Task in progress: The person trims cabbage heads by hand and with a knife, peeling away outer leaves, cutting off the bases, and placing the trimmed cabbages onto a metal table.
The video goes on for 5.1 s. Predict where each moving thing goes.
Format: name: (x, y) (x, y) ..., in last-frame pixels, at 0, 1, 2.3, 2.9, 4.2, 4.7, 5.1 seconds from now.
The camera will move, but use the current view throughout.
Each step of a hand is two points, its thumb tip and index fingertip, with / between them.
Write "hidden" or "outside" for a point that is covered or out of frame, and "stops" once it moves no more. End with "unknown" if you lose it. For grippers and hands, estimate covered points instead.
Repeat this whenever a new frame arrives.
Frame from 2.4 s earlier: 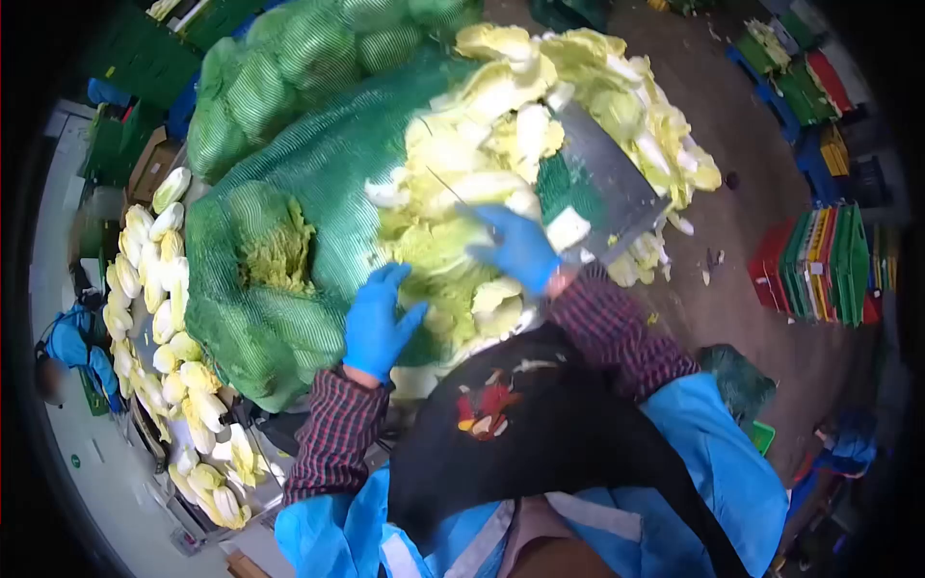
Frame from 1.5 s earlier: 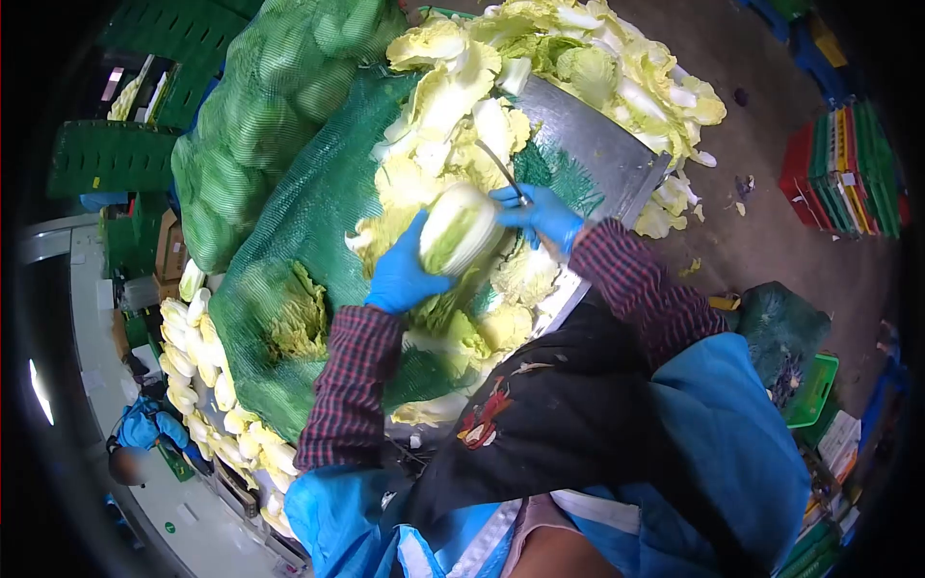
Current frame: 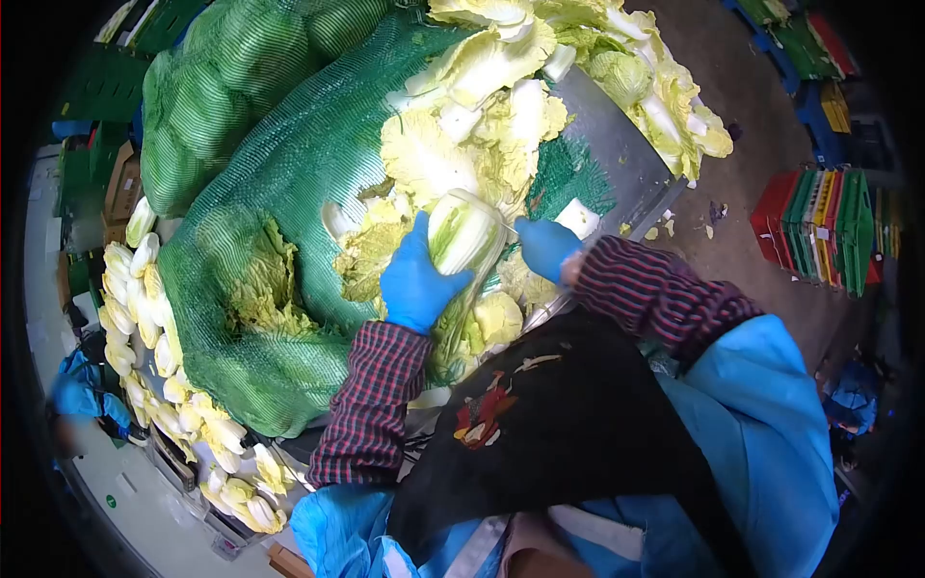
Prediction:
knife with wooden handle: (499, 221) (412, 243) (451, 207) (522, 260) (518, 212) (500, 226) (492, 165)
napa cabbage head: (462, 249) (426, 303) (483, 305) (483, 292) (484, 243) (468, 245) (449, 255)
left hand: (467, 275)/(420, 217) (437, 305)/(382, 256) (503, 334)/(449, 275) (494, 314)/(448, 274) (482, 259)/(440, 230) (498, 259)/(422, 236) (465, 272)/(416, 244)
right hand: (524, 240)/(521, 235) (436, 310)/(431, 255) (476, 254)/(468, 212) (498, 306)/(497, 239) (510, 253)/(517, 218) (501, 265)/(505, 232) (492, 232)/(498, 189)

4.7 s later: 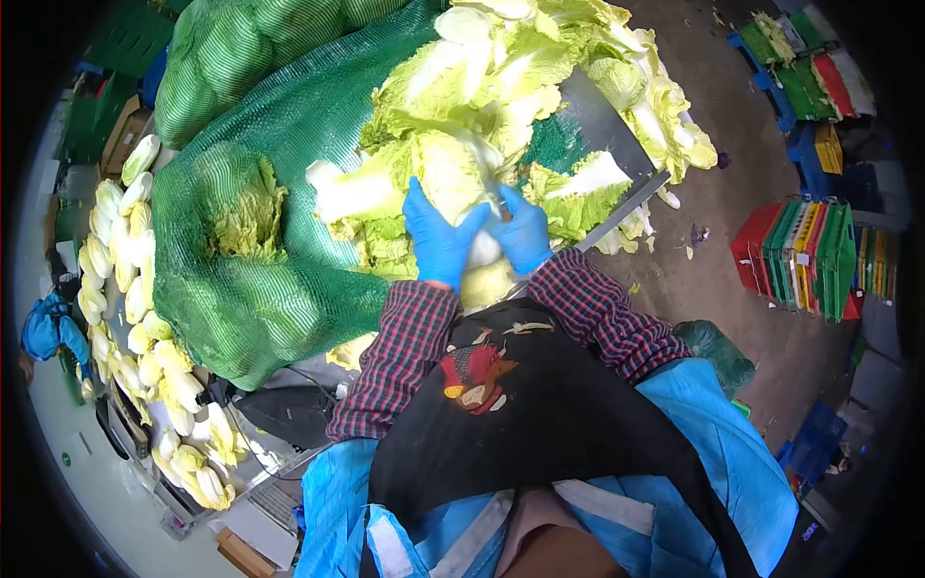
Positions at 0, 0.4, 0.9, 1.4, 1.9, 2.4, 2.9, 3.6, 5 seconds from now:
knife with wooden handle: (488, 181) (489, 119) (495, 119) (529, 124) (491, 197) (470, 191) (476, 146) (384, 225) (473, 250)
napa cabbage head: (457, 195) (436, 203) (423, 207) (469, 216) (451, 205) (453, 207) (417, 215) (399, 265) (416, 208)
left hand: (484, 210)/(413, 180) (450, 218)/(406, 192) (429, 236)/(388, 181) (463, 217)/(459, 205) (471, 229)/(434, 188) (469, 229)/(431, 188) (461, 243)/(381, 194) (432, 290)/(351, 216) (388, 241)/(365, 218)
right hand: (486, 217)/(493, 189) (482, 179)/(492, 144) (491, 151)/(508, 144) (518, 166)/(535, 128) (509, 224)/(503, 200) (504, 217)/(495, 210) (469, 217)/(465, 172) (411, 293)/(391, 230) (430, 247)/(444, 178)

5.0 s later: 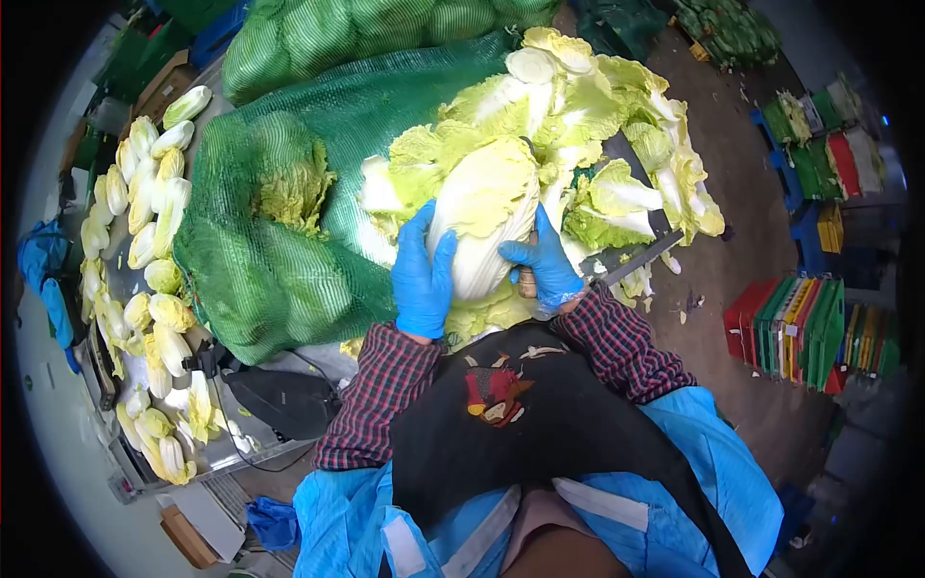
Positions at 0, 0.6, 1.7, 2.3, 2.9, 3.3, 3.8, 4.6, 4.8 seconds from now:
knife with wooden handle: (529, 260) (521, 177) (542, 213) (531, 232) (512, 266) (565, 235) (545, 209) (526, 245) (536, 245)
napa cabbage head: (484, 214) (467, 209) (471, 228) (492, 281) (499, 297) (494, 293) (486, 301) (482, 257) (489, 257)
left hand: (450, 238)/(432, 213) (503, 264)/(437, 192) (504, 324)/(502, 287) (507, 308)/(483, 229) (513, 322)/(495, 251) (509, 335)/(492, 248) (498, 334)/(479, 272) (465, 272)/(443, 232) (449, 269)/(436, 227)
right hand: (497, 248)/(511, 194) (490, 238)/(512, 178) (525, 235)/(514, 204) (573, 252)/(548, 221) (555, 261)/(516, 225) (580, 255)/(568, 220) (542, 217)/(541, 200) (503, 282)/(499, 227) (511, 281)/(505, 231)

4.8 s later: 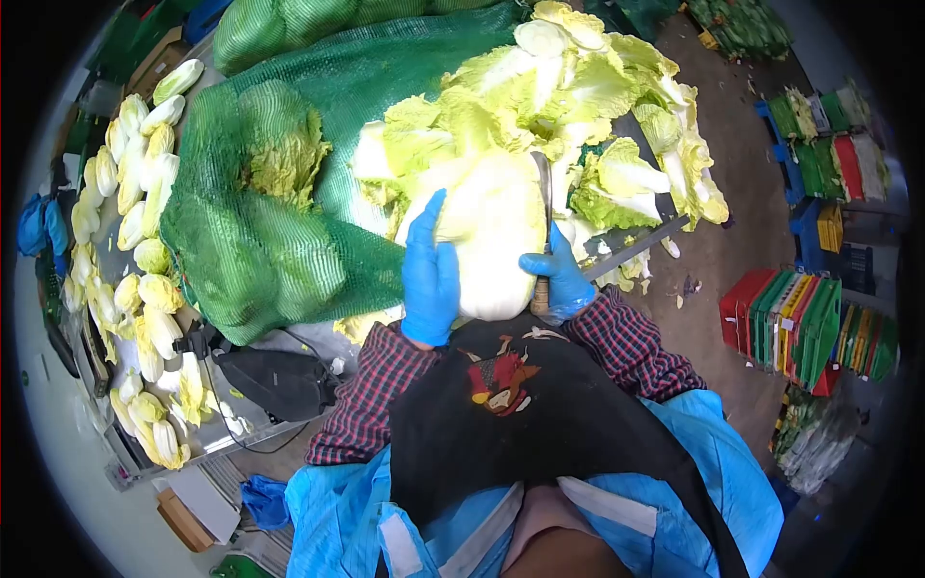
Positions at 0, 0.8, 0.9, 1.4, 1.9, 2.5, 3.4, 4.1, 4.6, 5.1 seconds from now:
knife with wooden handle: (545, 224) (516, 181) (516, 181) (562, 139) (512, 185) (490, 161) (463, 129) (560, 223) (626, 204) (691, 276)
napa cabbage head: (494, 234) (473, 210) (472, 210) (450, 215) (450, 190) (446, 202) (467, 215) (535, 163) (598, 175) (670, 255)
left hand: (452, 246)/(438, 201) (475, 227)/(434, 182) (473, 230)/(436, 185) (416, 222)/(447, 194) (470, 231)/(447, 191) (454, 237)/(449, 202) (487, 250)/(442, 186) (521, 233)/(463, 155) (556, 212)/(537, 160) (628, 257)/(638, 220)
right hand: (519, 261)/(511, 207) (504, 227)/(506, 197) (501, 230)/(507, 196) (546, 188)/(546, 164) (489, 227)/(494, 181) (484, 202)/(484, 170) (468, 186)/(461, 112) (589, 162)/(538, 145) (612, 207)/(596, 178) (664, 280)/(668, 249)

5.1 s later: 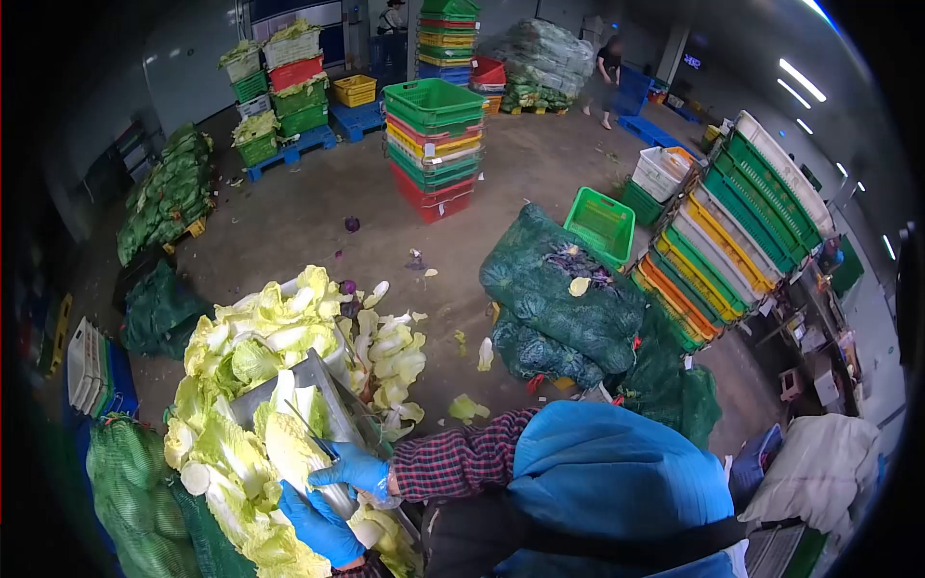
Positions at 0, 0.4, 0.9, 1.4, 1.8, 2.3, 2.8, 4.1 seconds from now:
knife with wooden handle: (311, 433) (302, 456) (293, 483) (272, 539) outside outside outside outside
napa cabbage head: (301, 455) (308, 482) (297, 518) (318, 572) outside hidden hidden hidden
left hand: (310, 493)/(284, 483) (300, 525)/(261, 503) (300, 544)/(276, 535) (284, 569)/(262, 564) outside unknown
right hand: (310, 481)/(297, 455) (323, 480)/(320, 475) (297, 501)/(287, 506) (307, 554)/(294, 552) outside outside outside outside

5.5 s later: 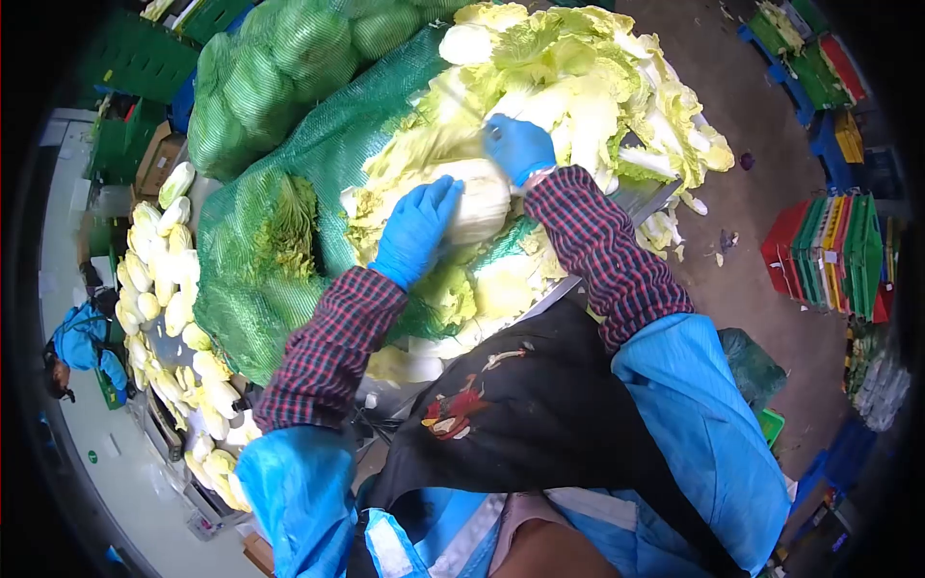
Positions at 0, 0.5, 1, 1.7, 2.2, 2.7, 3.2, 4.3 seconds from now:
knife with wooden handle: (465, 108) (529, 178) (500, 173) hidden hidden (488, 186) (467, 142) (509, 231)
napa cabbage head: (448, 202) (473, 190) (463, 194) (461, 190) (455, 186) (423, 198) (405, 232) (454, 265)
left hand: (447, 231)/(458, 186) (460, 230)/(456, 147) (458, 225)/(438, 151) (459, 215)/(441, 150) (450, 208)/(435, 145) (432, 245)/(376, 180) (418, 245)/(360, 202) (379, 269)/(358, 250)
right hand: (486, 134)/(489, 129) (535, 193)/(531, 178) (506, 206)/(512, 206) (509, 231)/(513, 228) (501, 238)/(507, 234) (490, 196)/(485, 183) (464, 159)/(466, 158) (499, 276)/(498, 248)

